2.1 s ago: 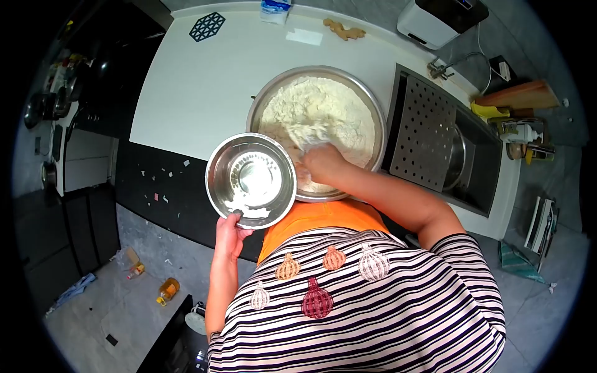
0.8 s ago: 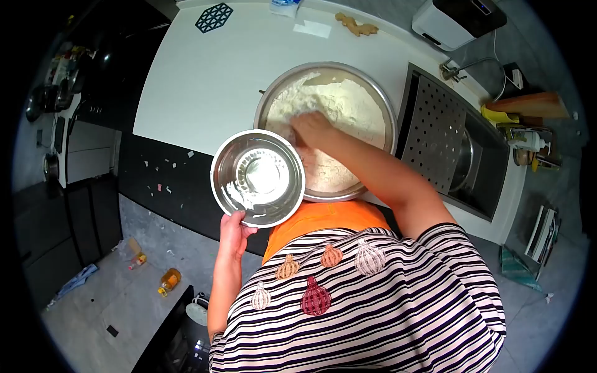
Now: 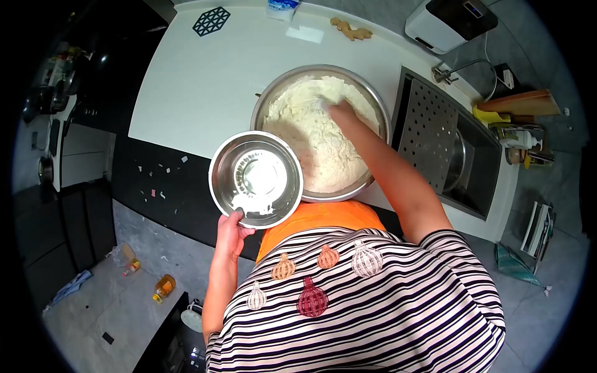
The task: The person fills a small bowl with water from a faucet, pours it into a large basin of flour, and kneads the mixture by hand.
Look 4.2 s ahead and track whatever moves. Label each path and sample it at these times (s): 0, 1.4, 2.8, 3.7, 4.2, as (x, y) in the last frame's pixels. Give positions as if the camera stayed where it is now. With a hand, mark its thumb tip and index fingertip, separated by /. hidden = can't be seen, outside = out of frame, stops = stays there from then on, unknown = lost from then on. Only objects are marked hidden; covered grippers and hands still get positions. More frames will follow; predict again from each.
small stainless steel bowl: (256, 180) (256, 152) (244, 168) (200, 148) (211, 127)
left hand: (240, 213)/(248, 206) (230, 195)/(237, 185) (229, 206)/(235, 204) (203, 181)/(207, 177) (212, 156)/(216, 153)
right hand: (317, 103)/(325, 99) (316, 170)/(326, 157) (327, 158)/(334, 146) (343, 119)/(351, 113) (335, 136)/(343, 124)

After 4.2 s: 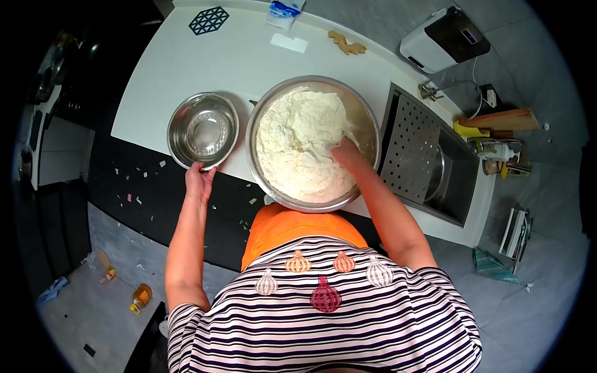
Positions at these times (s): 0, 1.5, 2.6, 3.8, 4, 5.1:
left hand: (201, 161)/(205, 158) (251, 136)/(244, 135) stops
right hand: (327, 147)/(334, 135) (320, 150)/(326, 139) (325, 137)/(332, 132) (274, 138)/(275, 132) (286, 113)/(285, 108) (303, 105)/(307, 100)

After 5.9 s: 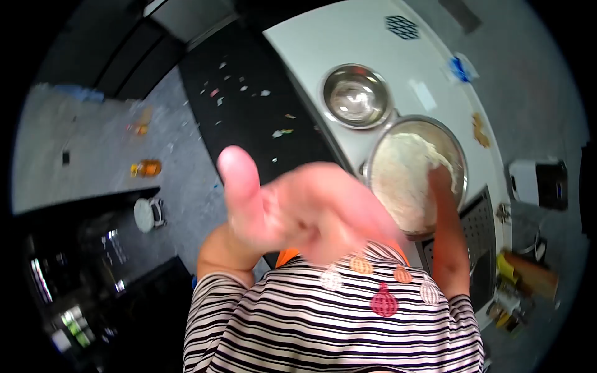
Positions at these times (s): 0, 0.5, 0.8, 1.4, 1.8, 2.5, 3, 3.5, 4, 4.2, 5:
left hand: (226, 149)/(344, 244) (130, 315)/outside (142, 316)/outside (374, 141)/(368, 130) (379, 144)/(375, 141) stops
right hand: (428, 162)/(435, 162) (429, 165)/(436, 171) (428, 165)/(435, 171) (404, 179)/(409, 174) (391, 155)/(400, 147) (400, 213)/(402, 199) (418, 181)/(422, 165) (390, 200)/(384, 190) (422, 193)/(426, 185) (413, 207)/(419, 201) (400, 210)/(398, 205)

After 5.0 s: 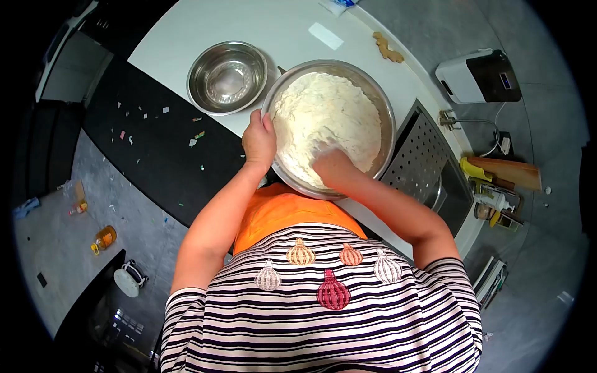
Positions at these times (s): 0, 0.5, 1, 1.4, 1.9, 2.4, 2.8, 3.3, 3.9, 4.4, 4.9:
small stainless steel bowl: (228, 77) (228, 77) (227, 78) (226, 81) (217, 105) (243, 122) (245, 115) (220, 83) (237, 74) stops
left hand: (268, 115)/(262, 112) (264, 115)/(263, 113) (227, 102)/(237, 106) (224, 109)/(229, 106) (203, 143)/(211, 138) (219, 163)/(225, 155) (218, 156)/(227, 151) (209, 113)/(216, 111) (220, 99)/(231, 104) (259, 111)/(266, 112) (264, 115)/(265, 113)
right hand: (324, 170)/(320, 166) (311, 142)/(310, 140) (319, 124)/(316, 122) (314, 127)/(309, 121) (315, 136)/(308, 130) (329, 126)/(324, 123) (330, 130)/(324, 125) (324, 129)/(325, 113) (302, 107)/(304, 100) (294, 101)/(295, 99) (298, 103)/(298, 102)

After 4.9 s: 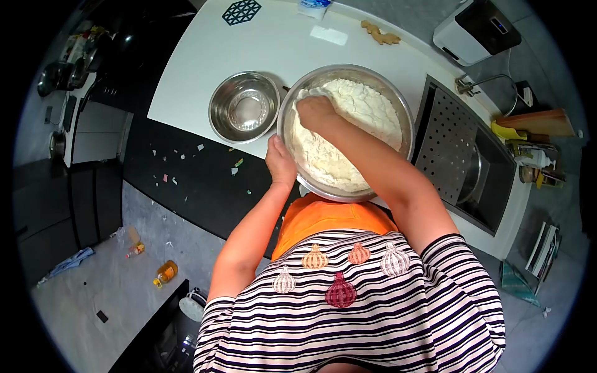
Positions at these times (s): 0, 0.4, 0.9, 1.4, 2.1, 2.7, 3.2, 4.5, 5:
left hand: (278, 138)/(280, 135) (277, 138)/(279, 135) (286, 135)/(275, 119) (278, 125)/(275, 119) stops
right hand: (307, 117)/(307, 116) (303, 147)/(303, 144) (304, 154)/(307, 153) (303, 134)/(302, 133) (302, 123)/(302, 121) (308, 115)/(311, 109) (334, 163)/(333, 152) (334, 181)/(331, 173) (308, 154)/(313, 144)

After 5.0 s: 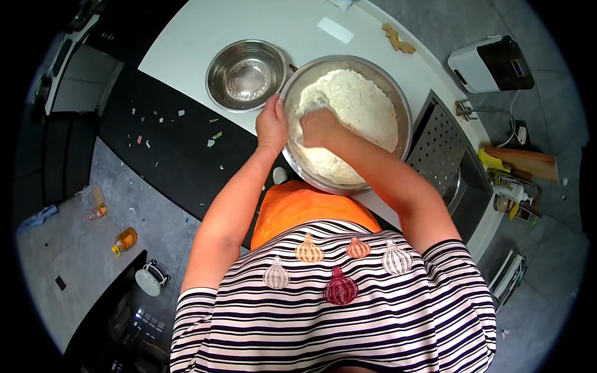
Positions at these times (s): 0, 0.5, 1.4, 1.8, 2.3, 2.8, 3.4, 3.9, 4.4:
right hand: (303, 138)/(309, 129) (326, 160)/(324, 156) (318, 158)/(316, 148) (320, 111)/(329, 101) (316, 158)/(320, 151) (320, 86)/(321, 85) (342, 80)/(349, 79) (303, 137)/(305, 134) (310, 96)/(314, 99)

